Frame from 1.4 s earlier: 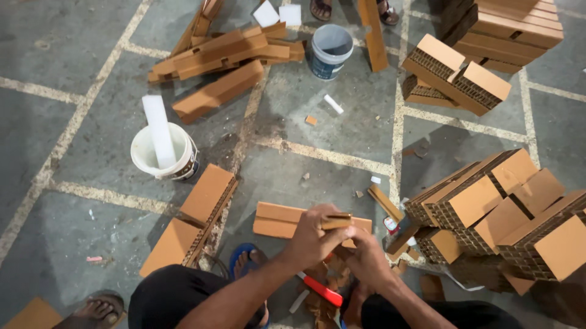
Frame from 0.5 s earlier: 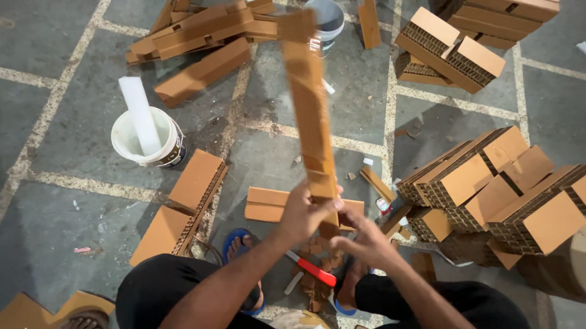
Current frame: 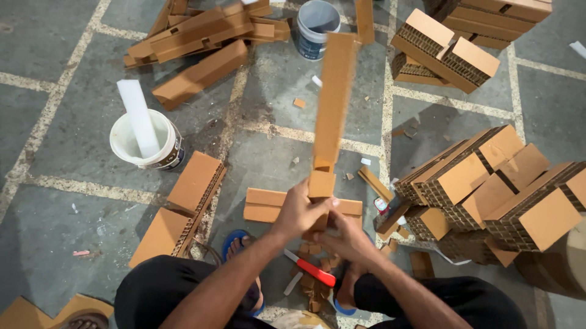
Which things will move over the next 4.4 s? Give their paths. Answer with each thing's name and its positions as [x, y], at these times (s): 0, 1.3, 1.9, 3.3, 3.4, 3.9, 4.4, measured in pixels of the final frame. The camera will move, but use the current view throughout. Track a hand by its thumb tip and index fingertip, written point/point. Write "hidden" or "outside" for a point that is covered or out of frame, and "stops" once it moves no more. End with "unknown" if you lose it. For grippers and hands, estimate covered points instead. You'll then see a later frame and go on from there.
notched cardboard angle strip: [330, 133] [305, 220] [305, 220] [310, 215] [310, 214] [312, 213] [301, 218]
honeycomb cardboard block with edge strip: [302, 208] [302, 208] [306, 200] [315, 200] [316, 199] [316, 200] [307, 201]
left hand: [333, 198]/[329, 187] [283, 230]/[286, 208] [281, 216]/[289, 195] [260, 204]/[249, 200] [260, 205]/[250, 202] [262, 206]/[251, 201] [296, 231]/[293, 192]
right hand: [317, 236]/[315, 211] [325, 235]/[327, 214] [320, 233]/[324, 198] [357, 220]/[366, 212] [360, 220]/[367, 211] [362, 219]/[370, 211] [320, 236]/[322, 195]

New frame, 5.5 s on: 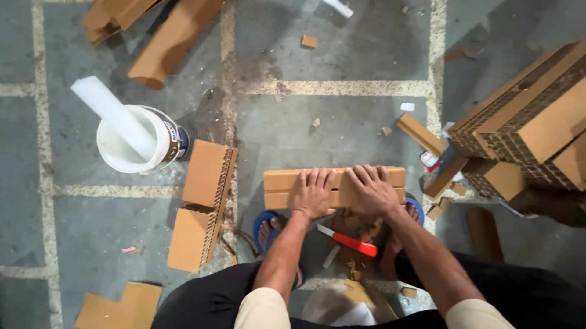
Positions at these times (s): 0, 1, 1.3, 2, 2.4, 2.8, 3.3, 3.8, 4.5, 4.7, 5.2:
notched cardboard angle strip: [335, 198] [327, 202] [323, 197] [331, 197] [329, 196] [335, 195] [332, 201] stops
honeycomb cardboard block with edge strip: [335, 180] [328, 184] [323, 181] [331, 179] [329, 178] [335, 180] [332, 185] stops
left hand: [335, 208]/[332, 169] [287, 215]/[287, 173] [303, 208]/[300, 166] [306, 211]/[299, 169] [310, 210]/[297, 167] [315, 212]/[300, 170] [313, 198]/[303, 175] [305, 178]/[296, 175] [368, 207]/[353, 172] [313, 191]/[292, 164] [294, 202]/[296, 172]
right hand: [351, 207]/[349, 168] [352, 214]/[350, 171] [350, 211]/[346, 169] [363, 210]/[370, 167] [362, 202]/[364, 163] [353, 190]/[353, 158] [355, 212]/[359, 172] [355, 209]/[359, 168] [358, 207]/[358, 168] [357, 212]/[360, 169] [355, 212]/[359, 170]

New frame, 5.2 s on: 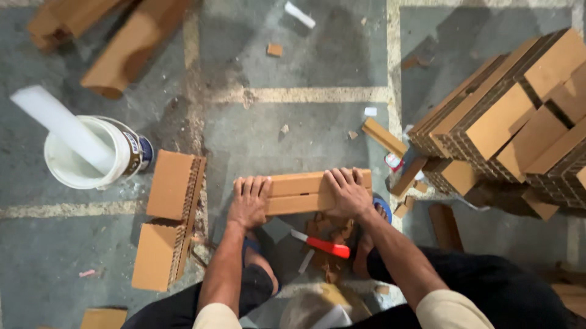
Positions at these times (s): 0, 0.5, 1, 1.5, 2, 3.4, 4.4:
notched cardboard angle strip: [303, 203] [309, 196] [305, 203] [307, 199] [305, 204] [307, 190] [309, 197]
honeycomb cardboard block with edge strip: [302, 186] [309, 180] [304, 185] [306, 182] [304, 186] [306, 172] [308, 178]
left hand: [265, 207]/[266, 176] [272, 206]/[268, 175] [272, 211]/[269, 176] [271, 211]/[270, 176] [276, 206]/[270, 175] [305, 151]/[299, 145] [226, 173]/[233, 180]
right hand: [327, 213]/[328, 171] [272, 203]/[284, 170] [342, 212]/[341, 169] [343, 208]/[340, 171] [341, 213]/[341, 172] [307, 150]/[311, 134] [381, 148]/[380, 151]

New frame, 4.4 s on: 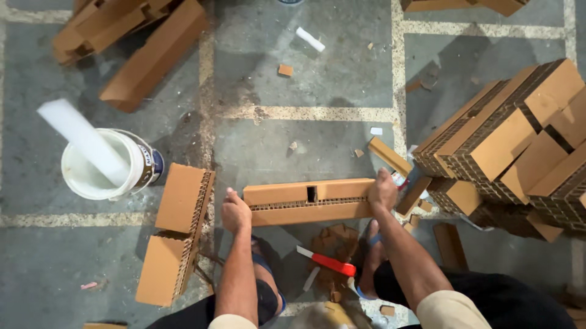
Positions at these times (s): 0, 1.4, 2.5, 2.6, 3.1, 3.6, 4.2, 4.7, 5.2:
left hand: [230, 187]/[236, 194] [299, 220]/[294, 181] [285, 203]/[271, 179] [304, 219]/[291, 183] [308, 212]/[293, 178] [276, 228]/[262, 190] [288, 203]/[274, 179] [314, 219]/[302, 184] [289, 185]/[290, 170]
right hand: [383, 168]/[382, 172] [328, 218]/[325, 177] [326, 196]/[340, 172] [317, 210]/[330, 175] [317, 222]/[319, 179] [338, 228]/[332, 190] [322, 216]/[337, 176] [318, 214]/[332, 178] [302, 221]/[300, 206]

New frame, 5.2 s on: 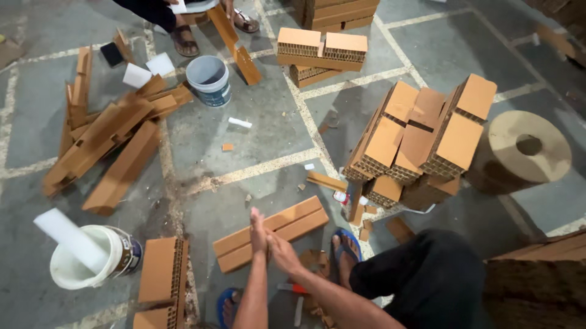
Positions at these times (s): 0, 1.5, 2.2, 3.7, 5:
notched cardboard angle strip: [275, 240] [280, 233] [321, 188] outside hidden
honeycomb cardboard block with edge strip: [270, 228] [276, 220] [303, 187] outside hidden
left hand: [251, 215]/[252, 206] [277, 255]/[271, 212] [297, 197]/[295, 175] [393, 246]/[396, 195] [296, 295]/[295, 282]
right hand: [269, 240]/[267, 231] [323, 248]/[302, 212] [336, 191]/[357, 148] outside [460, 200]/[476, 185]

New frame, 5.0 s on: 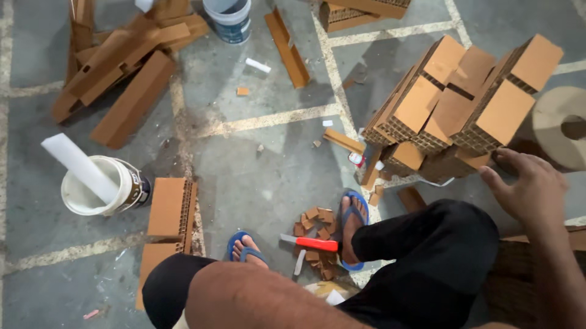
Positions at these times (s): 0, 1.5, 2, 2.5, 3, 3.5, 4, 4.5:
notched honeycomb cardboard block: [513, 91] [282, 159] [273, 192] [276, 187] stops
notched cardboard angle strip: [287, 48] [287, 48] [287, 48] [277, 35] [286, 37] [261, 77] [231, 145] [275, 148]
left hand: [310, 252]/[308, 240] [205, 211]/[189, 181] [268, 223]/[270, 184] [275, 203]/[278, 185] [275, 206]/[277, 186] [271, 143]/[262, 127] [284, 181]/[279, 175] [300, 196]/[298, 178]
right hand: [483, 172]/[503, 157] [337, 178]/[315, 148] [302, 176]/[288, 153] [287, 88]/[307, 63] [294, 90]/[309, 86] [289, 152]/[287, 136] [296, 214]/[293, 199] [302, 210]/[303, 155]

